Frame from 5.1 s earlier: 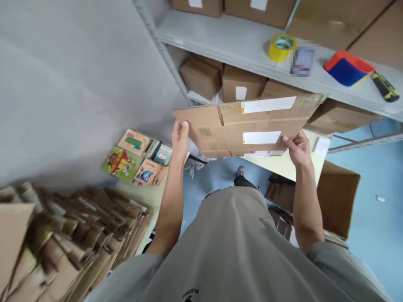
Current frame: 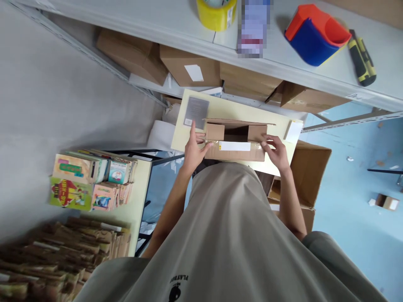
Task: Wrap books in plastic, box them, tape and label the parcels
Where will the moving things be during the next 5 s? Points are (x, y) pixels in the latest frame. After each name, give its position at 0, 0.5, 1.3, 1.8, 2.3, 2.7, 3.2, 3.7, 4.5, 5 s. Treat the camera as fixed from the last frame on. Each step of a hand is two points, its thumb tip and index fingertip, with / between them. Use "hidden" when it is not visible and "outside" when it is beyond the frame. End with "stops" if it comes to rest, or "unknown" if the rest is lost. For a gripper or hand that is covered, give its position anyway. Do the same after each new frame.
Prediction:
small cardboard box with white labels: (236, 142) (238, 141) (238, 129) (240, 142) stops
blue and orange tape dispenser: (317, 35) (317, 35) (317, 35) (317, 35) (317, 35) (317, 35) (311, 36) (289, 74) (237, 140) (240, 140)
left hand: (212, 142)/(201, 124) (213, 143)/(213, 134) (214, 125)/(216, 121) (219, 137)/(221, 133) (217, 136)/(220, 133) (216, 136)/(219, 133) (264, 80)/(268, 79) (255, 110)/(256, 110) (230, 145)/(221, 126) (225, 152)/(223, 142)
right hand: (263, 141)/(263, 134) (262, 143)/(262, 136) (261, 127)/(262, 124) (259, 145)/(262, 141) (259, 141)/(260, 137) (258, 143)/(259, 138) (305, 57)/(324, 38) (280, 90)/(284, 89) (237, 154)/(243, 144) (242, 156)/(246, 143)

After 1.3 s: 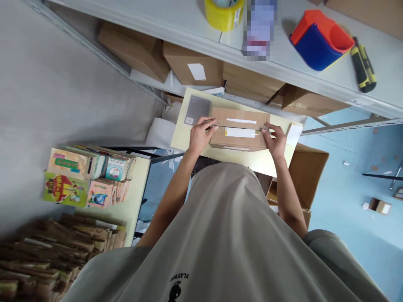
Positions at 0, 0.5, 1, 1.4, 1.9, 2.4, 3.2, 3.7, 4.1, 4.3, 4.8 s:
small cardboard box with white labels: (239, 129) (241, 142) stops
blue and orange tape dispenser: (321, 39) (321, 39) (321, 39) (321, 39) (315, 40) (293, 77) (239, 141) (242, 140) (240, 152) (239, 151) (245, 138)
left hand: (216, 125)/(217, 120) (219, 137)/(222, 132) (218, 135)/(221, 133) (217, 136)/(220, 133) (268, 82)/(273, 81) (258, 111)/(259, 111) (232, 145)/(224, 125) (228, 152)/(226, 142) (225, 143)/(223, 144) (225, 140)/(224, 145) (212, 129)/(208, 136)
right hand: (262, 128)/(263, 125) (260, 146)/(262, 142) (260, 142)/(260, 138) (259, 144)/(260, 139) (308, 61)/(328, 43) (284, 92)/(286, 91) (238, 154)/(244, 144) (243, 156)/(248, 144) (241, 160)/(251, 154) (238, 154)/(253, 154) (244, 140)/(267, 144)

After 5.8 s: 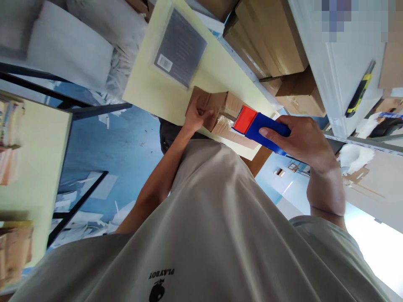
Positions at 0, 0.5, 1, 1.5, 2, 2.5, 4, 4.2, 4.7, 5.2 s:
small cardboard box with white labels: (225, 117) (227, 122) (235, 123) (239, 126) (227, 124) (228, 126) (231, 125) (249, 139) (249, 139) (237, 129)
blue and orange tape dispenser: (259, 128) (257, 131) (274, 133) (259, 135) (250, 136) (275, 159) (286, 149) (340, 130) (359, 66) (361, 70)
left hand: (216, 111)/(209, 100) (219, 120)/(227, 112) (220, 121)/(223, 113) (221, 118)/(217, 112) (210, 108)/(207, 104) (213, 107)/(207, 104) (215, 104)/(211, 95) (279, 105)/(286, 90) (272, 107)/(279, 112) (218, 116)/(208, 109)
right hand: (257, 127)/(270, 137) (250, 129)/(264, 134) (264, 131)/(279, 140) (248, 131)/(256, 129) (240, 132)/(243, 129) (264, 153)/(268, 161) (279, 143)/(272, 149) (316, 130)/(309, 124) (335, 74)/(354, 55) (247, 134)/(241, 136)

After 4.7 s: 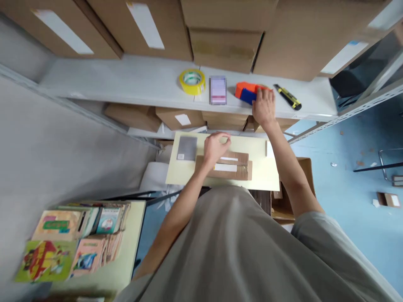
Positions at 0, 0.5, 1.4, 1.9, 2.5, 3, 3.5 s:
small cardboard box with white labels: (226, 165) (226, 164) (224, 156) (224, 156) (224, 149) (219, 154) (216, 152)
left hand: (226, 140)/(230, 139) (213, 163)/(207, 163) (203, 176)/(204, 173) (202, 153)/(202, 152) (199, 158)/(194, 153) (213, 161)/(211, 159) (206, 175)/(208, 174)
right hand: (252, 101)/(256, 88) (238, 164)/(242, 169) (245, 173)/(242, 175) (245, 154)/(245, 152) (248, 157)/(252, 149) (232, 152)/(229, 148) (233, 141)/(235, 126)

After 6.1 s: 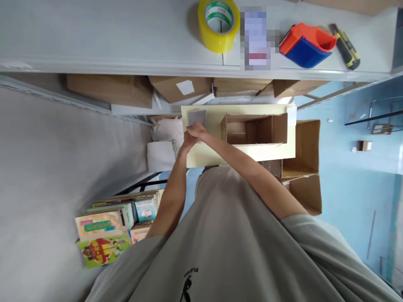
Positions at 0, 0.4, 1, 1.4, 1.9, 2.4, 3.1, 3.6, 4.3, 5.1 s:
small cardboard box with white labels: (254, 130) (254, 130) (254, 130) (254, 130) (254, 130) (254, 130) (255, 127) (252, 128) (248, 129) (244, 129)
gray book in plastic sleeve: (197, 120) (196, 122) (222, 119) (276, 109) (271, 129) (251, 134) (256, 131) (256, 131) hidden hidden
right hand: (178, 126)/(186, 127) (184, 126)/(195, 125) (233, 134)/(228, 133) (272, 128)/(268, 111) (269, 126)/(262, 127) (253, 132)/(250, 132) (269, 127)/(267, 111) (269, 111)/(270, 100) (269, 130)/(265, 127) (267, 128)/(262, 127)

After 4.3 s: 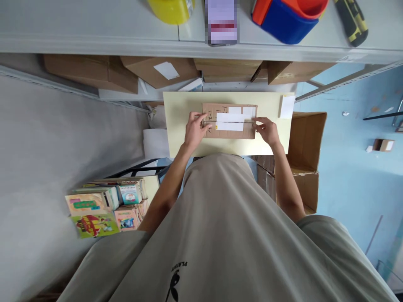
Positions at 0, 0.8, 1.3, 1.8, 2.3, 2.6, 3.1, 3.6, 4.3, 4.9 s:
small cardboard box with white labels: (229, 122) (226, 121) (224, 121) (224, 121) (224, 121) (224, 121) (224, 121) (224, 121) (216, 122) (224, 123)
blue and orange tape dispenser: (288, 18) (288, 18) (288, 18) (287, 5) (222, 114) (211, 121) (197, 140) (204, 142) (203, 117) (200, 118)
left hand: (209, 125)/(208, 115) (202, 120)/(201, 116) (205, 114)/(207, 108) (249, 56)/(256, 50) (217, 131)/(213, 130) (208, 138)/(208, 137) (185, 124)/(188, 128) (189, 125)/(190, 129) (201, 117)/(199, 124) (209, 118)/(206, 119)
right hand: (253, 124)/(251, 120) (250, 122)/(248, 121) (258, 112)/(255, 109) (275, 24)/(288, 3) (212, 127)/(218, 118) (204, 134)/(210, 122) (196, 153)/(209, 142) (200, 145)/(223, 146) (196, 118)/(213, 109) (194, 120)/(214, 116)

